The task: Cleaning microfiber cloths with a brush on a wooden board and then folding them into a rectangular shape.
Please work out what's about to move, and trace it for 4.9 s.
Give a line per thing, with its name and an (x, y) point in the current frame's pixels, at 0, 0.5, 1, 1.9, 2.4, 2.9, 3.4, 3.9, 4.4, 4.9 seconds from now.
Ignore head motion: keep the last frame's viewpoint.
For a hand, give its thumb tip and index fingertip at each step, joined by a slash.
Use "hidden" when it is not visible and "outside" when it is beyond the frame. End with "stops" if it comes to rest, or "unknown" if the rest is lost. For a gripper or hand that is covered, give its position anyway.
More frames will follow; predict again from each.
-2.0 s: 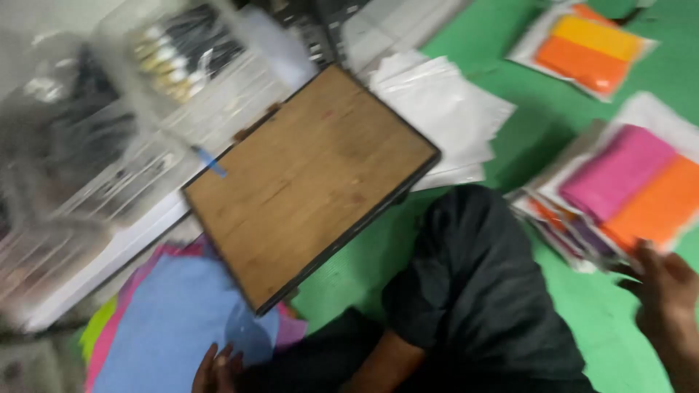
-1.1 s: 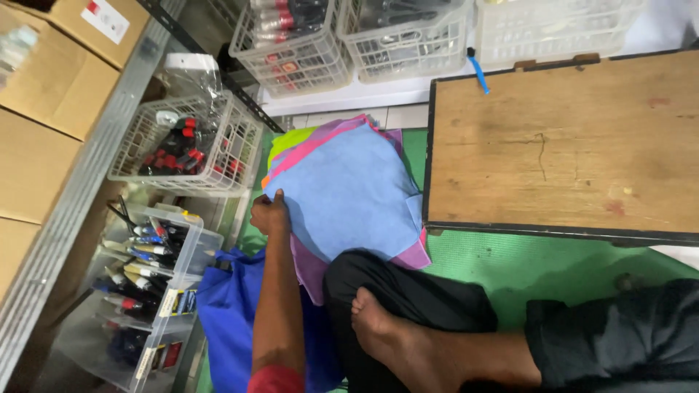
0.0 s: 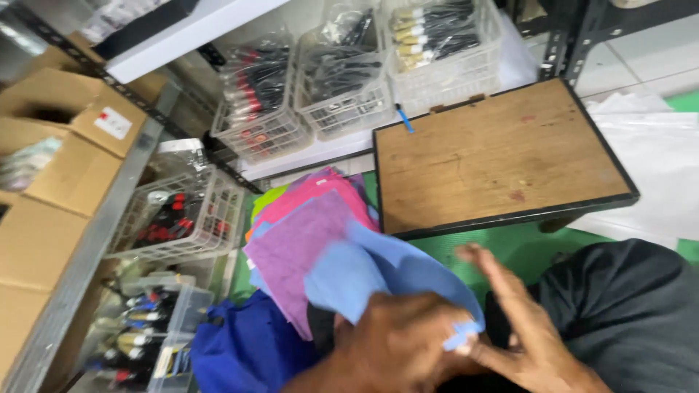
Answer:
light blue microfiber cloth: (388, 278) (444, 265) (482, 260) (449, 180) (414, 164) (426, 165) stops
blue brush with black bristles: (403, 118) (403, 118) (403, 118) (403, 118) (403, 118) (398, 143) (409, 163) (407, 170) (418, 157) (519, 134)
left hand: (464, 345)/(459, 315) (330, 237)/(327, 233) (441, 267)/(441, 258) (376, 168)/(373, 170) (371, 170)/(372, 160) (379, 183)/(373, 165) (379, 190)/(373, 169) (388, 188)/(372, 169) (382, 187)/(371, 170) (380, 181)/(366, 168)
right hand: (467, 350)/(478, 259) (580, 276)/(581, 265) (510, 295)/(498, 273) (513, 121)/(519, 119) (414, 124)/(414, 114) (417, 164)/(412, 146) (438, 186)/(435, 175) (433, 193)/(426, 179) (447, 178)/(443, 171) (537, 152)/(547, 156)

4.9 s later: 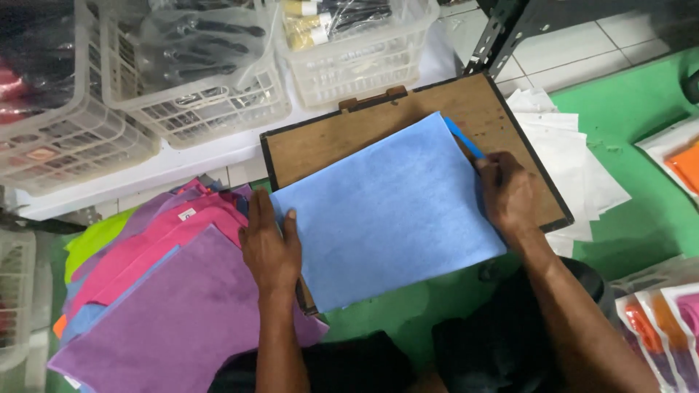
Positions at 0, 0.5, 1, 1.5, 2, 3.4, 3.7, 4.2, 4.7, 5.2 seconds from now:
light blue microfiber cloth: (384, 213) (393, 186) (387, 186) (387, 186) (387, 186) (386, 204) (374, 188) (378, 179) stops
blue brush with black bristles: (464, 139) (450, 83) (339, 187) (353, 200) (374, 203) (432, 111) (423, 80) (469, 159) (473, 178) (489, 182)
left hand: (293, 211)/(266, 190) (273, 151)/(268, 151) (318, 210)/(298, 180) (325, 209)/(303, 180) (335, 206)/(312, 178) (292, 143)/(286, 144) (277, 118)/(269, 113) (343, 218)/(324, 187) (353, 213)/(334, 182) (357, 214)/(332, 183)
right hand: (482, 161)/(487, 163) (457, 106)/(466, 104) (381, 212)/(377, 205) (394, 226)/(386, 211) (417, 228)/(409, 225) (447, 131)/(455, 126) (443, 103)/(448, 97) (498, 193)/(494, 195) (491, 216)/(494, 207) (507, 226)/(510, 217)

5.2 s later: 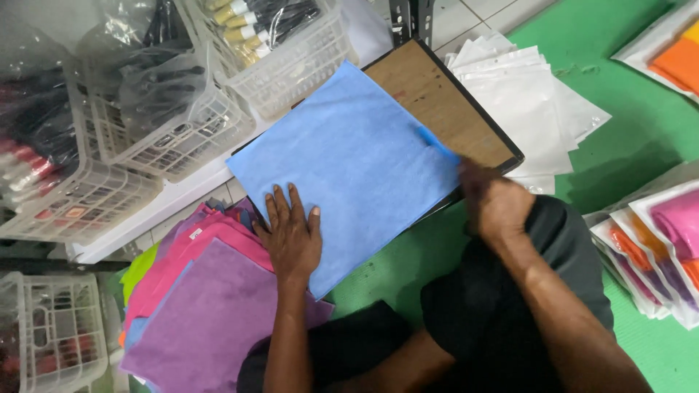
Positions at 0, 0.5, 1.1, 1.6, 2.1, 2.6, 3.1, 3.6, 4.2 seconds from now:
blue brush with black bristles: (440, 146) (470, 141) (461, 167) (476, 177) (370, 212) (232, 157) (298, 237) (258, 221) (340, 290)
left hand: (314, 209)/(290, 188) (312, 209)/(290, 188) (312, 208)/(289, 187) (310, 208)/(288, 187) (297, 260)/(250, 256) (291, 269)/(253, 256) (306, 272)/(254, 254) (258, 275)/(228, 251) (252, 212)/(255, 193)
right hand: (460, 184)/(462, 174) (476, 178)/(479, 170) (482, 202)/(480, 192) (497, 207)/(497, 203) (412, 228)/(401, 214) (255, 148)/(249, 144) (318, 216)/(307, 215) (286, 215)/(277, 209) (371, 290)/(363, 288)

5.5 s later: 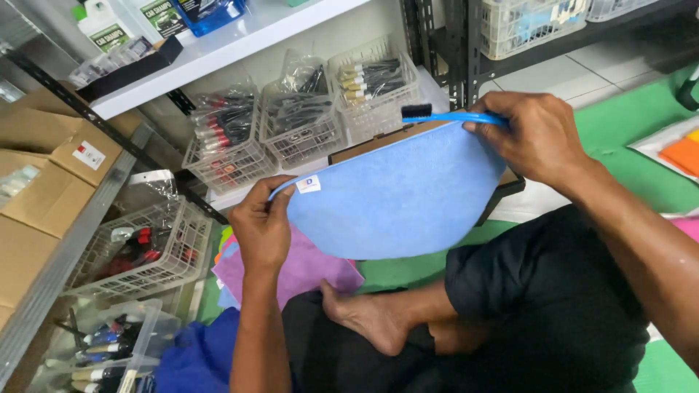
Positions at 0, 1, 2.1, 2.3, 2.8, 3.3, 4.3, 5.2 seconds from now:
light blue microfiber cloth: (393, 196) (434, 210) (385, 185) (385, 185) (385, 185) (385, 185) (385, 185) (402, 200)
blue brush with black bristles: (453, 116) (543, 105) (409, 160) (382, 178) (363, 177) (410, 156) (455, 155) (439, 134)
left hand: (288, 191)/(290, 180) (316, 199)/(317, 190) (348, 189)/(348, 176) (352, 191)/(347, 177) (354, 192)/(349, 178) (353, 192)/(352, 178) (353, 188)/(351, 177) (338, 179)/(340, 170)
right hand: (477, 128)/(476, 117) (549, 117)/(547, 93) (422, 167)/(422, 166) (397, 187)/(392, 186) (374, 188)/(373, 184) (422, 170)/(420, 171) (459, 175)/(459, 174) (446, 148)/(452, 144)

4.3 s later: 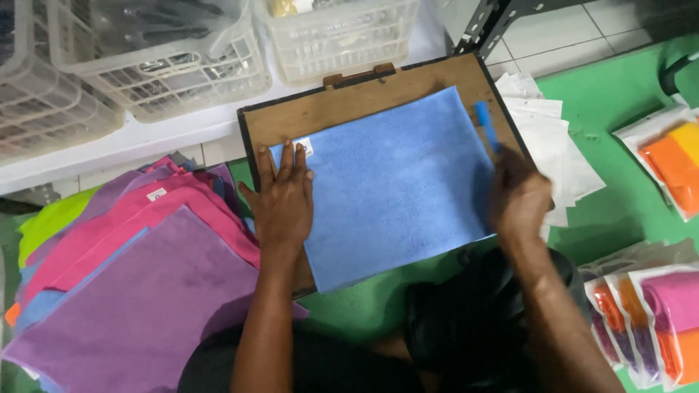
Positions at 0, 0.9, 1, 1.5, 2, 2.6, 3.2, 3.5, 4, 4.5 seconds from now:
blue brush with black bristles: (488, 128) (442, 74) (444, 65) (348, 140) (490, 129) (409, 167) (377, 195) (545, 170) (568, 183) (564, 179)
left hand: (308, 168)/(301, 146) (278, 151)/(281, 134) (270, 142)/(283, 136) (305, 182)/(293, 151) (312, 194)/(298, 162) (315, 190)/(302, 159) (316, 192)/(299, 162) (315, 191)/(300, 161) (317, 189)/(301, 160) (301, 181)/(291, 149)
right hand: (494, 163)/(490, 158) (451, 99)/(459, 94) (453, 92)/(457, 91) (378, 162)/(371, 147) (497, 172)/(494, 162) (440, 203)/(433, 193) (417, 223)/(408, 211) (543, 206)/(545, 192) (568, 217)/(566, 206) (562, 214)/(571, 206)

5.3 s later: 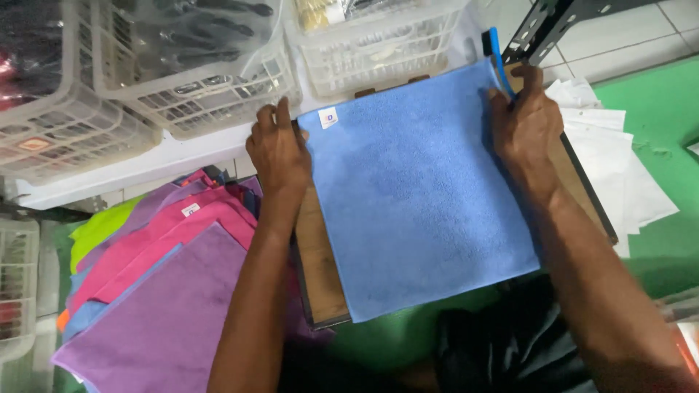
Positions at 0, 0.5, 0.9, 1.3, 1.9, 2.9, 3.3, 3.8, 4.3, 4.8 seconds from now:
light blue microfiber cloth: (421, 188) (433, 180) (433, 180) (433, 180) (433, 180) (433, 180) (433, 180) (433, 180) (433, 187) (461, 192)
blue brush with black bristles: (498, 62) (336, 151) (330, 181) (380, 386) (613, 256) (500, 195) (358, 214) (339, 198) (574, 161) (579, 162)
left hand: (305, 132)/(292, 110) (292, 171)/(293, 137) (315, 132)/(327, 107) (306, 149)/(314, 117) (365, 245)/(345, 209) (353, 239)/(333, 204) (354, 240)/(332, 206) (357, 243)/(336, 206) (362, 251)/(340, 214) (386, 321)/(396, 296)
right hand: (499, 94)/(508, 84) (365, 181)/(358, 172) (364, 214)/(355, 203) (425, 355)/(418, 315) (612, 301)/(612, 288) (513, 243)/(515, 231) (396, 251)/(390, 245) (377, 222)/(373, 211) (587, 200)/(589, 187) (591, 197)/(595, 178)

